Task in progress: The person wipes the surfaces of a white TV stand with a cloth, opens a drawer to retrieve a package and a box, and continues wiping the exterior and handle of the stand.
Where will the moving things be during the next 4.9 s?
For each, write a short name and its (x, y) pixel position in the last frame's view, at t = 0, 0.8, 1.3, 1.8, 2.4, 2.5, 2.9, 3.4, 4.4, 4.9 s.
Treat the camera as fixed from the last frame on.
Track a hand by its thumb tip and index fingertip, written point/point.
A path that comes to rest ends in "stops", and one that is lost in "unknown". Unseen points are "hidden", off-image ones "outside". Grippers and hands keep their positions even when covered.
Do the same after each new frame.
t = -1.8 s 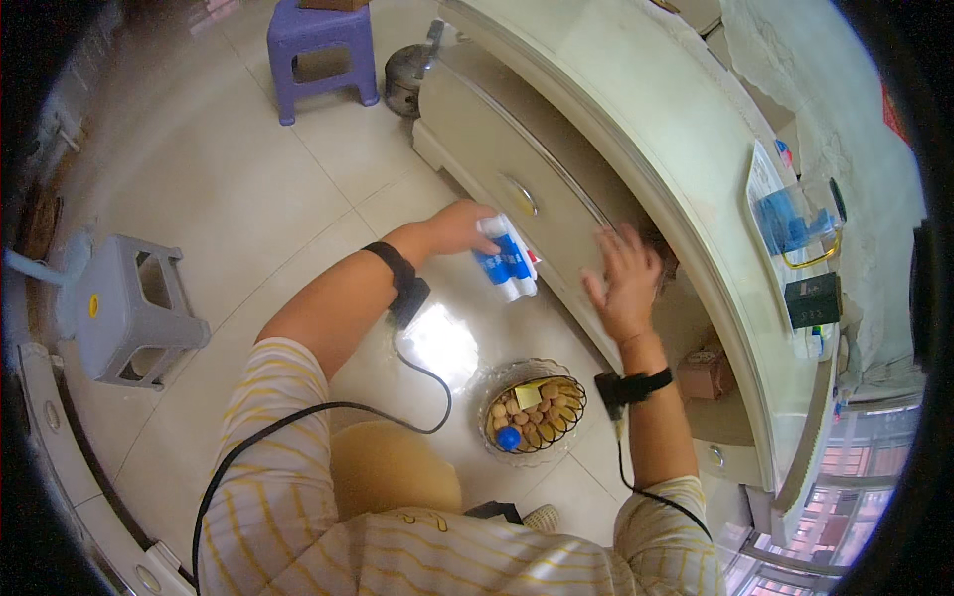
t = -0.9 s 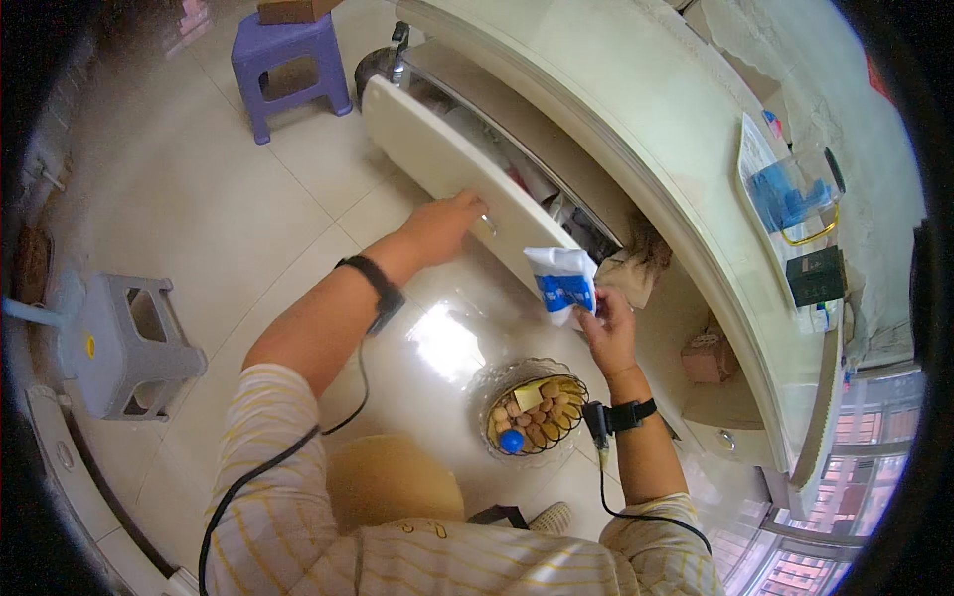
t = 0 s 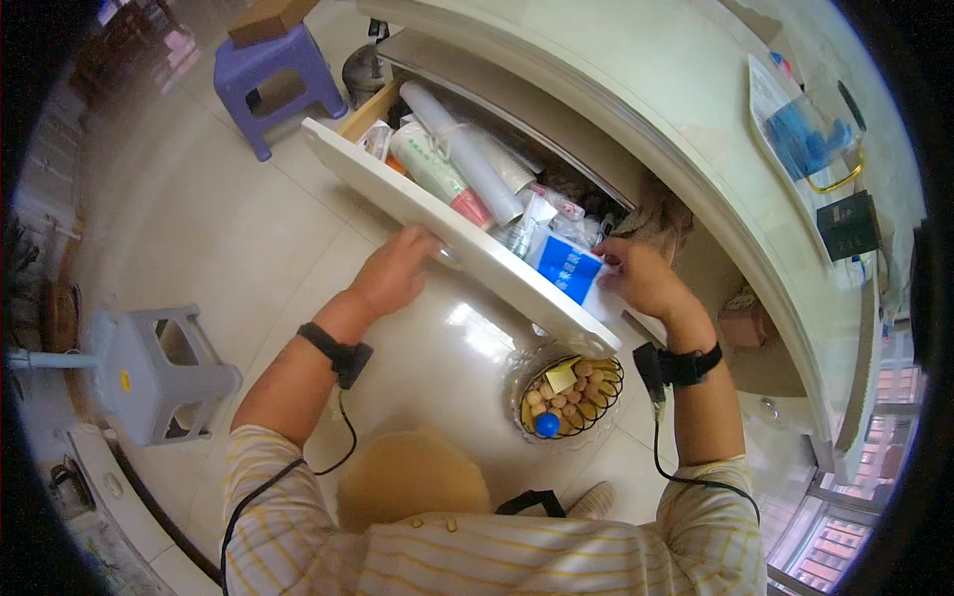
cream drawer with metal handle: (458, 235) (464, 231) (486, 200) (519, 183) (505, 167) stops
brown cleaning cloth: (657, 223) (657, 223) (649, 235) (669, 229) (543, 174) (507, 165) (435, 45) (431, 43) (475, 54) (464, 74)
left hand: (417, 274)/(439, 246) (426, 280)/(443, 235) (466, 245)/(478, 188) (509, 199)/(523, 151) (330, 337)/(318, 272) (337, 342)/(313, 280) (350, 328)/(320, 266) (351, 337)/(320, 277) (349, 340)/(315, 284) (349, 342)/(315, 284)
right hand: (609, 283)/(601, 257) (637, 263)/(636, 227) (664, 252)/(667, 227) (696, 255)/(699, 237) (591, 156)/(617, 160) (557, 129)/(584, 129) (448, 17)/outside (449, 35)/(467, 30) (522, 40)/(534, 27) (521, 58)/(531, 32)

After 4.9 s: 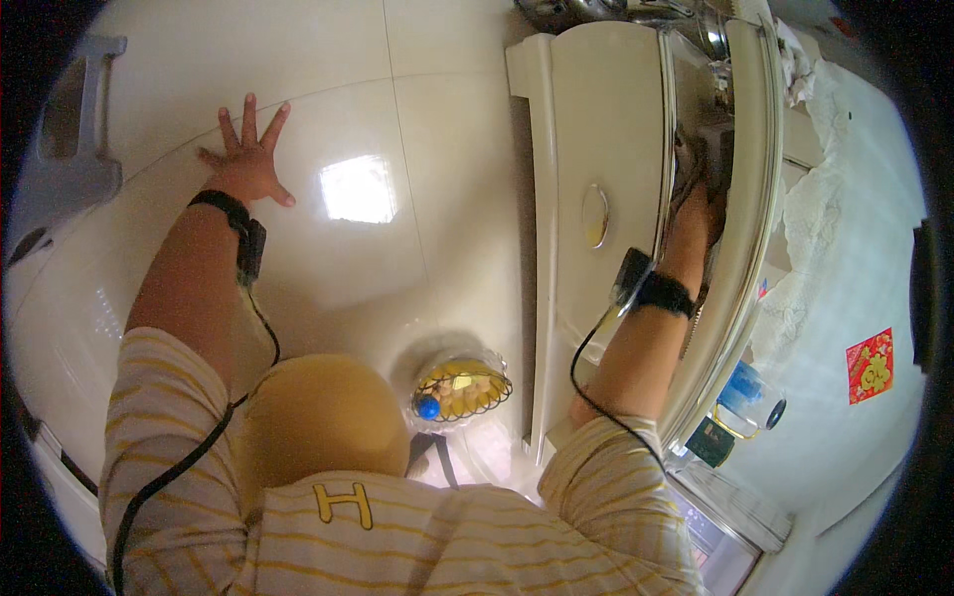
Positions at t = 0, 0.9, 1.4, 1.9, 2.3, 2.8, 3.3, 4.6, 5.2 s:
brown cleaning cloth: (690, 161) (625, 252) (619, 307) (638, 349) (628, 312) (658, 240) (676, 100) (669, 304) (663, 301)
long white box lid: hidden (678, 191) (672, 213) (531, 206) (398, 178) (386, 185) (386, 185) (386, 185) (415, 197)
left hand: (277, 207)/(284, 106) (667, 166)/(667, 114) (665, 206)/(645, 180) (418, 213)/(437, 174) (329, 194)/(338, 170) (277, 176)/(286, 129) (266, 176)/(288, 130) (273, 167)/(283, 125) (381, 254)/(386, 164)
right hand: (701, 174)/(722, 165) (647, 258)/(683, 222) (623, 302)/(664, 269) (643, 349)/(656, 349) (627, 331)/(639, 322) (671, 251)/(661, 265) (693, 112)/(709, 99) (649, 283)/(635, 298) (600, 306)/(638, 295)

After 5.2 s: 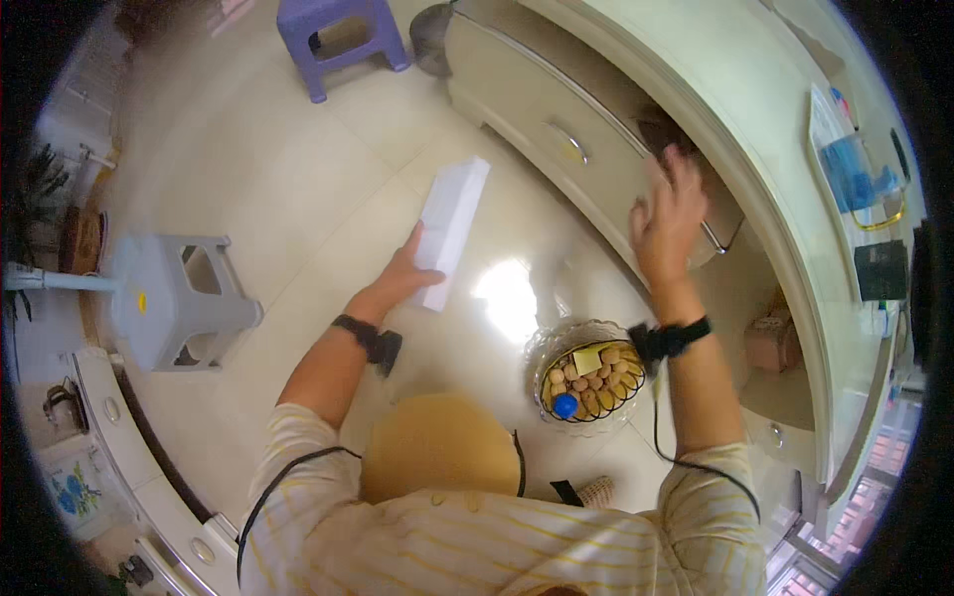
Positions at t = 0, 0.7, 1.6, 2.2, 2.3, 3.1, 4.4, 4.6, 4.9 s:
long white box lid: (452, 231) (528, 248) (875, 227) (864, 292) (863, 289) (847, 231) (836, 237) (841, 241) (841, 249)
long white box base: hidden hidden (852, 217) (841, 279) (839, 277) (818, 225) (800, 228) (806, 231) (803, 237)
left hand: (442, 277)/(423, 223) (467, 260)/(478, 218) (879, 211)/(871, 209) (846, 290)/(815, 179) (842, 286)/(812, 179) (814, 254)/(822, 168) (811, 244)/(813, 147) (829, 264)/(822, 150) (831, 277)/(825, 153)
right hand: (627, 203)/(644, 164) (601, 223)/(532, 205) (888, 308)/(877, 166) (891, 385)/(862, 213) (888, 383)/(859, 212) (868, 342)/(862, 156) (844, 317)/(850, 161) (843, 309)/(853, 165) (840, 323)/(861, 176)

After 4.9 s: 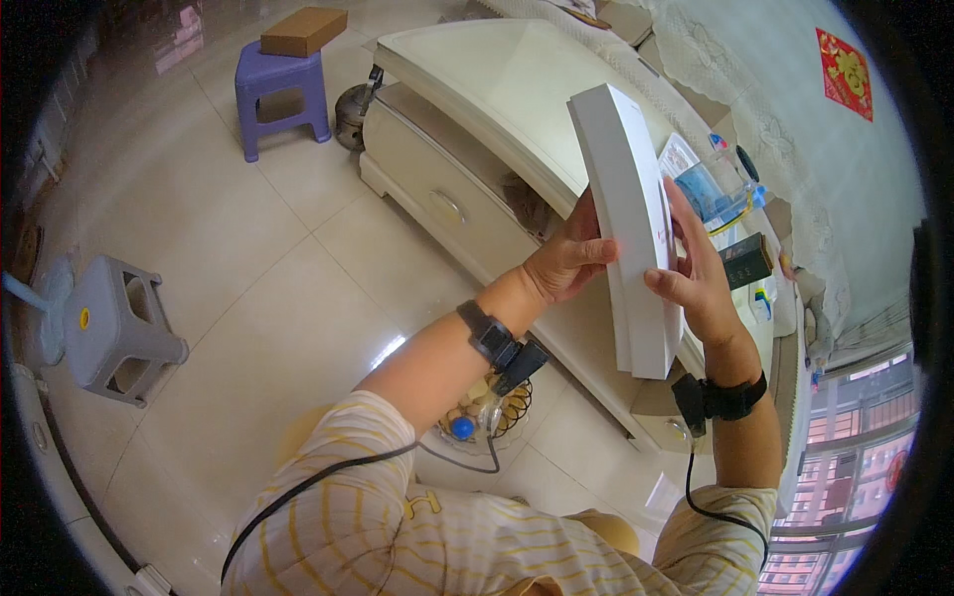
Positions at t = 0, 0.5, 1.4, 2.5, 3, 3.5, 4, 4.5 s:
long white box lid: (635, 231) (648, 234) (670, 246) (664, 225) stops
long white box base: (611, 235) (614, 239) (571, 223) (548, 207) (553, 197) (550, 198) (571, 220) (585, 234)
white cardboard insert with flap: hidden hidden (578, 219) (562, 200) (569, 196) (569, 224) (578, 246) (621, 269)
left hand: (623, 247)/(636, 179) (629, 256)/(649, 183) (525, 199)/(575, 199) (514, 187)/(563, 183) (518, 169)/(573, 170) (515, 167)/(572, 169) (538, 188)/(583, 194) (556, 205)/(610, 217)
right hand: (652, 281)/(669, 186) (640, 259)/(667, 182) (680, 235)/(663, 225) (599, 262)/(595, 246) (569, 279)/(577, 242) (574, 293)/(594, 245) (632, 224)/(637, 177) (652, 266)/(659, 202)

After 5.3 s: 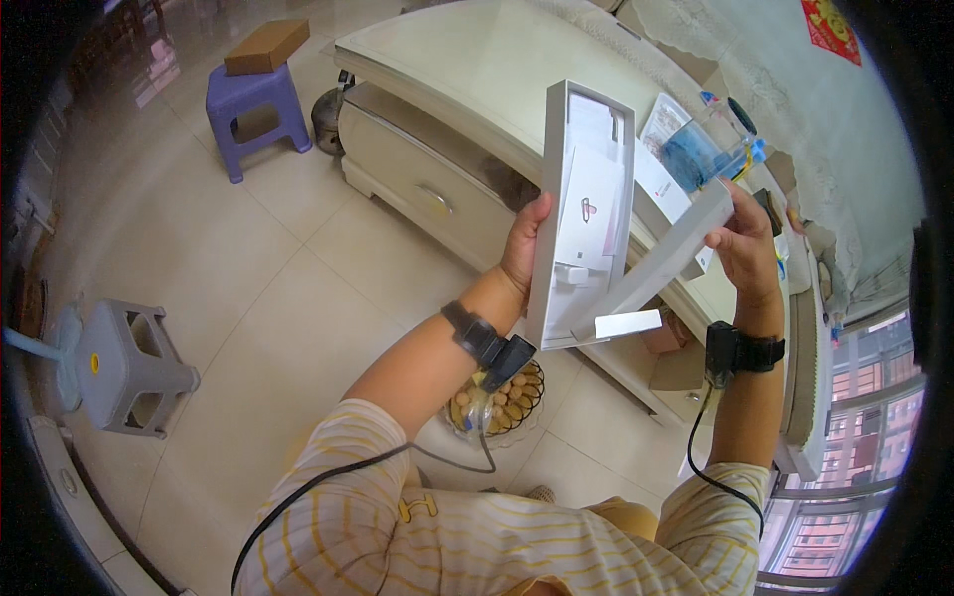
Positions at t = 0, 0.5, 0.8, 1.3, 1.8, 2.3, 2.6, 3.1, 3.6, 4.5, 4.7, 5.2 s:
brown cleaning cloth: (511, 186) (511, 186) (511, 186) (511, 186) (511, 186) (511, 186) (511, 186) (511, 186) (511, 186) (511, 186) (511, 186) (546, 157)
long white box lid: (663, 203) (663, 203) (663, 203) (663, 203) (663, 203) (663, 203) (644, 194) (596, 169) (575, 173) (490, 123) (304, 140) (279, 355)
long white box base: (583, 218) (583, 232) (591, 239) (589, 237) (566, 205) (549, 189) (539, 194) (535, 189) (545, 169) hidden hidden hidden
white cardboard insert with flap: (653, 271) (612, 229) (621, 237) (620, 234) (585, 201) (564, 185) (552, 190) (552, 182) hidden hidden hidden hidden
left hand: (544, 189)/(599, 190) (564, 191)/(625, 205) (572, 194)/(627, 204) (580, 192)/(628, 203) (535, 165)/(596, 170) (508, 151)/(557, 149) (497, 164)/(538, 155) (508, 161)/(555, 153) (536, 165)/(578, 152) (490, 113)/(472, 109) (277, 145)/(296, 130) (268, 353)/(271, 344)
right hand: (709, 242)/(709, 181) (639, 157)/(636, 116) (633, 219)/(616, 164) (636, 223)/(624, 168) (609, 309)/(604, 232) (630, 241)/(625, 173) (659, 231)/(684, 186) (630, 222)/(631, 170) (599, 234)/(608, 169) (536, 186)/(557, 121) (495, 253)/(494, 209) (515, 171)/(537, 154)

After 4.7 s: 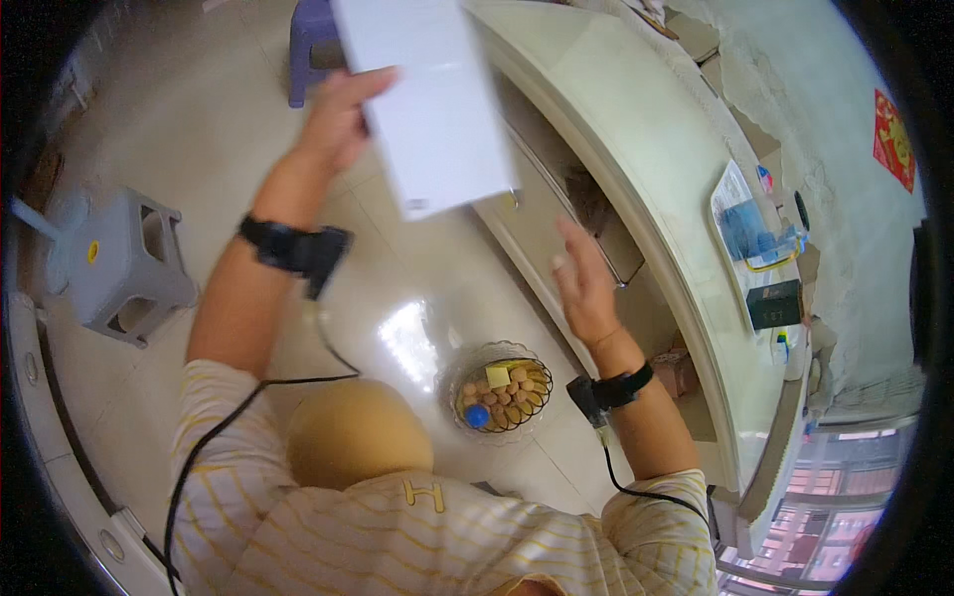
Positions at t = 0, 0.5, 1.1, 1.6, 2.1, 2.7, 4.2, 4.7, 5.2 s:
brown cleaning cloth: (586, 198) (617, 182) (502, 70) (551, 73) (626, 175) (617, 167) (476, 73) (531, 139) (623, 318)
long white box lid: (425, 82) (292, 292) (293, 296) (291, 302) (294, 301) (291, 302) hidden (289, 296) (410, 176)
left hand: (393, 76)/(410, 70) (282, 287)/(286, 278) (278, 292)/(279, 284) (275, 299)/(274, 292) stops
right hand: (565, 258)/(574, 217) (588, 186)/(610, 177) (476, 70)/(486, 54) (543, 83)/(542, 91) (611, 147)/(607, 157) (613, 167)/(609, 167) (476, 83)/(478, 69) (532, 146)/(533, 132) (629, 323)/(630, 317)

